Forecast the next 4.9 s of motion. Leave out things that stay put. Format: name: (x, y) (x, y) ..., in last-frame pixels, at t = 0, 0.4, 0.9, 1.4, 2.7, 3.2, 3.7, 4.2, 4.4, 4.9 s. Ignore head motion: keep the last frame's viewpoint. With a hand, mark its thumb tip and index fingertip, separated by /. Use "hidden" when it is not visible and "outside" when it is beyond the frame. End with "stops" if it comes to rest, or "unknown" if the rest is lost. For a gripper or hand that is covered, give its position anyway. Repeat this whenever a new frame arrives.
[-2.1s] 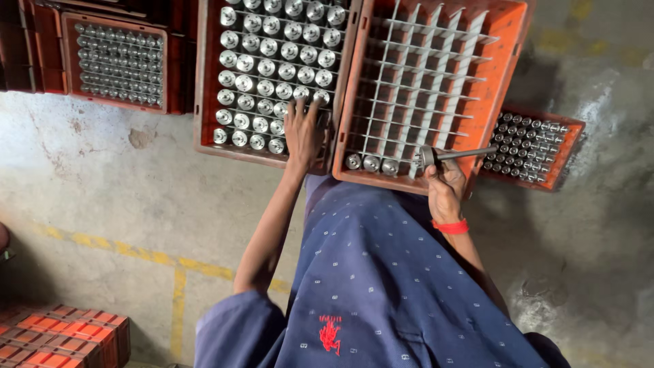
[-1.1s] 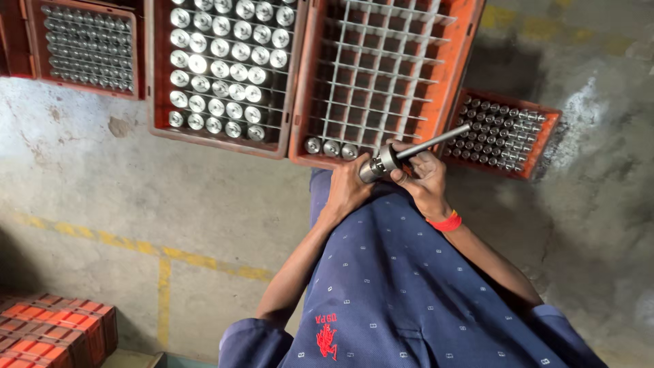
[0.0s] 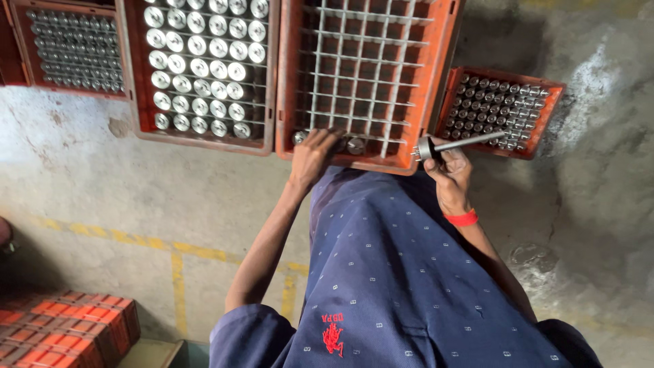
metal gauge tool with long shaft: (446, 146) (402, 136) (389, 137) (381, 133) (412, 132) (394, 132) (390, 140) (456, 122) (449, 130) (423, 135)
shiny metal cylinder: (256, 52) (264, 52) (254, 83) (346, 152) (379, 145) stops
shiny metal cylinder: (256, 31) (256, 31) (256, 31) (256, 31) (263, 28) (255, 62) (360, 155) (397, 151) stops
left hand: (334, 149)/(341, 130) (280, 66)/(261, 39) (293, 96)/(288, 84) (359, 160)/(356, 142) (274, 43)/(254, 9) (290, 72)/(280, 58) (370, 165)/(369, 144) (385, 165)/(398, 146) (370, 160)/(385, 145) (276, 17)/outside
right hand: (425, 161)/(432, 140) (380, 149)/(389, 128) (366, 154)/(376, 128) (364, 157)/(369, 128) (392, 146)/(400, 127) (377, 147)/(383, 124) (373, 160)/(376, 133) (431, 135)/(440, 116) (426, 143)/(434, 126) (401, 145)/(409, 126)

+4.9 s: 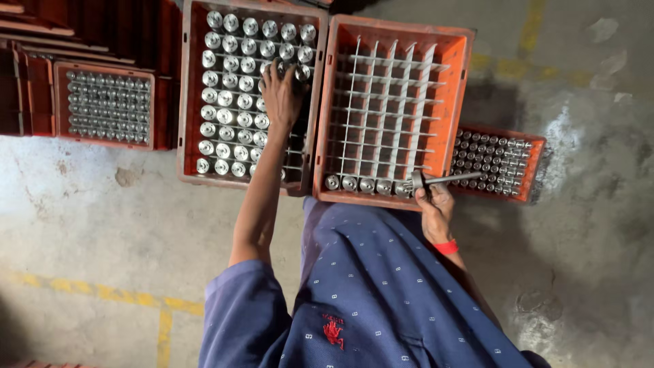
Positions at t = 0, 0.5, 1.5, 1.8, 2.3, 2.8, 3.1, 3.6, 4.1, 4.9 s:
metal gauge tool with long shaft: (436, 181) (425, 185) (422, 161) (428, 167) (399, 167) (401, 178) (412, 173) (407, 181) (436, 157) (414, 178)
shiny metal cylinder: (302, 73) (291, 103) (347, 186) (330, 168) stops
shiny metal cylinder: (274, 159) (274, 159) (274, 159) (274, 159) (274, 157) (283, 153) (373, 188) (381, 196) (349, 169) (350, 167)
left hand: (307, 84)/(294, 58) (314, 104)/(299, 96) (354, 198)/(337, 171) (323, 193)/(333, 172) (284, 163)/(271, 156) (309, 150)/(304, 149) (372, 199)/(371, 178) (383, 211)/(378, 197) (334, 196)/(344, 175) (265, 189)/(250, 170)
right hand: (417, 190)/(422, 174) (408, 197)/(415, 179) (405, 179)/(406, 158) (409, 180)/(414, 162) (381, 180)/(385, 162) (385, 195)/(388, 175) (395, 191)/(399, 170) (393, 202)/(391, 180) (418, 173)/(423, 153) (396, 193)/(399, 173)

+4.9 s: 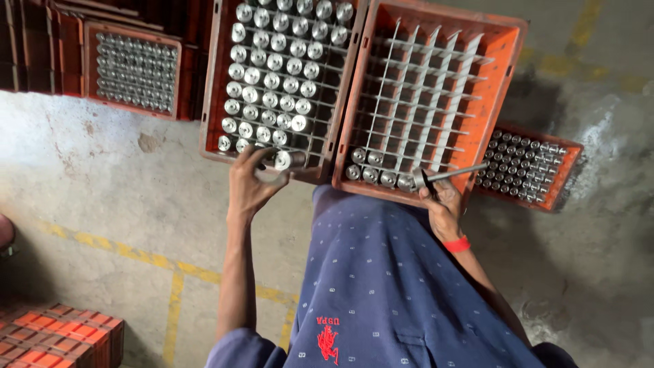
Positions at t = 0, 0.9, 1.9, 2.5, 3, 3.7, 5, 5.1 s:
metal gauge tool with long shaft: (439, 176) (445, 179) (431, 167) (429, 166) (460, 169) (455, 176) (439, 183) (440, 180)
shiny metal cylinder: (287, 160) (413, 193) (393, 162) stops
shiny metal cylinder: (298, 123) (298, 123) (302, 125) (384, 177) (406, 184) (410, 166) stops
shiny metal cylinder: (302, 106) (302, 106) (302, 106) (302, 106) (302, 106) (303, 121) (408, 195) (412, 192)
left hand: (286, 172)/(273, 151) (420, 210)/(413, 190) (308, 134)/(297, 113) (387, 183)/(383, 169) (412, 197)/(400, 176) (310, 135)/(313, 117) (411, 209)/(407, 196) (418, 207)/(412, 191)
right hand: (419, 189)/(424, 169) (429, 197)/(431, 177) (413, 181)/(417, 164) (410, 183)/(415, 163) (440, 181)/(445, 163) (434, 186)/(442, 170) (421, 204)/(422, 179) (424, 201)/(425, 179)

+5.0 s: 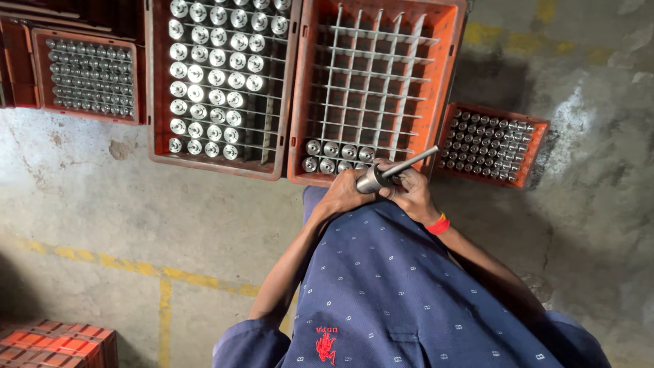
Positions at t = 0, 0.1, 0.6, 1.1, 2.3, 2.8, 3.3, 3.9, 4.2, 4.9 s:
metal gauge tool with long shaft: (398, 169) (399, 166) (444, 158) (417, 157) (397, 167) (470, 157) (448, 166) (412, 161) (384, 147) (394, 164)
shiny metal cylinder: (368, 183) (371, 180) (384, 158) stops
shiny metal cylinder: (254, 83) (254, 83) (254, 83) (252, 83) (370, 180) (401, 161) stops
shiny metal cylinder: (254, 63) (254, 63) (254, 63) (254, 63) (254, 63) (254, 63) (254, 63) (251, 90) (332, 158) (367, 177)
left hand: (375, 197)/(372, 184) (380, 195)/(375, 179) (362, 179)/(384, 161) (268, 97)/(251, 78) (379, 192)/(371, 172) (382, 178)/(404, 162) (278, 80)/(275, 63) (251, 106)/(261, 77) (347, 164)/(337, 144) (376, 189)/(373, 170)
right hand: (381, 191)/(381, 167) (385, 188)/(385, 165) (420, 170)/(428, 151) (396, 167)/(404, 150) (380, 187)/(383, 165) (446, 165)/(456, 148) (426, 173)/(436, 157) (389, 170)/(397, 152) (364, 165)/(370, 143) (378, 185)/(380, 163)

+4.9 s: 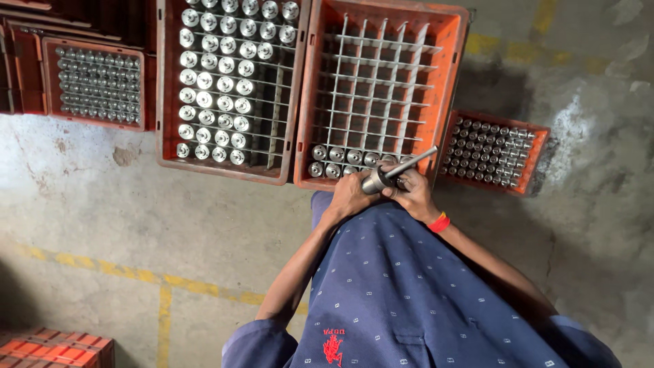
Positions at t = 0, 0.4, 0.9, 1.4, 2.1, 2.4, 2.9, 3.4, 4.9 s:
metal gauge tool with long shaft: (399, 170) (452, 145) (424, 165) (420, 170) (398, 155) (397, 174) (442, 152) (425, 172) (426, 147)
shiny metal cylinder: (373, 183) (338, 152) (315, 140) stops
shiny metal cylinder: (265, 51) (265, 51) (265, 51) (271, 49) (358, 174) (371, 187) (339, 140) stops
shiny metal cylinder: (287, 34) (287, 34) (287, 34) (287, 34) (287, 34) (287, 34) (287, 34) (287, 34) (360, 172)
left hand: (381, 195)/(377, 176) (345, 164)/(336, 141) (288, 118)/(292, 108) (293, 53)/(271, 30) (370, 181)/(359, 169) (380, 198)/(374, 181) (334, 159)/(341, 134) (276, 68)/(282, 35) (362, 187)/(354, 156)
right hand: (384, 191)/(385, 169) (427, 164)/(436, 140) (402, 176)/(411, 157) (400, 182)/(410, 162) (380, 176)/(383, 153) (383, 197)/(381, 173) (420, 166)/(428, 146) (403, 182)/(413, 165) (408, 163)/(409, 145)

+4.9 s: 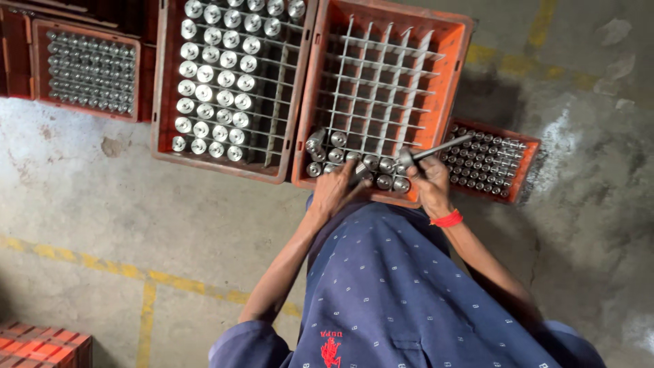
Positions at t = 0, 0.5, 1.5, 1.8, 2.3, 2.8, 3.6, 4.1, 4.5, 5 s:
metal gauge tool with long shaft: (425, 153) (441, 176) (429, 193) (412, 173) (394, 183) (436, 175) (439, 190) (433, 204) (409, 162) (393, 175)
shiny metal cylinder: (360, 175) (357, 141) stops
shiny metal cylinder: (272, 27) (272, 27) (257, 24) (305, 108) (359, 195) (370, 174) (375, 144) stops
shiny metal cylinder: (296, 8) (296, 8) (296, 8) (296, 8) (296, 8) (296, 8) (296, 8) (291, 8) (340, 146) (368, 188)
left hand: (360, 190)/(353, 159) (317, 158)/(329, 140) (293, 41)/(273, 20) (335, 120)/(329, 119) (366, 206)/(366, 189) (377, 191)/(373, 158) (287, 39)/(288, 5) (305, 18)/outside (350, 156)/(345, 142) (372, 203)/(373, 183)
right hand: (406, 169)/(408, 151) (420, 190)/(426, 171) (409, 203)/(418, 185) (394, 185)/(400, 169) (378, 203)/(380, 178) (415, 190)/(423, 167) (415, 197)/(426, 181) (410, 207)/(420, 192) (386, 176)/(395, 154) (381, 194)/(381, 173)

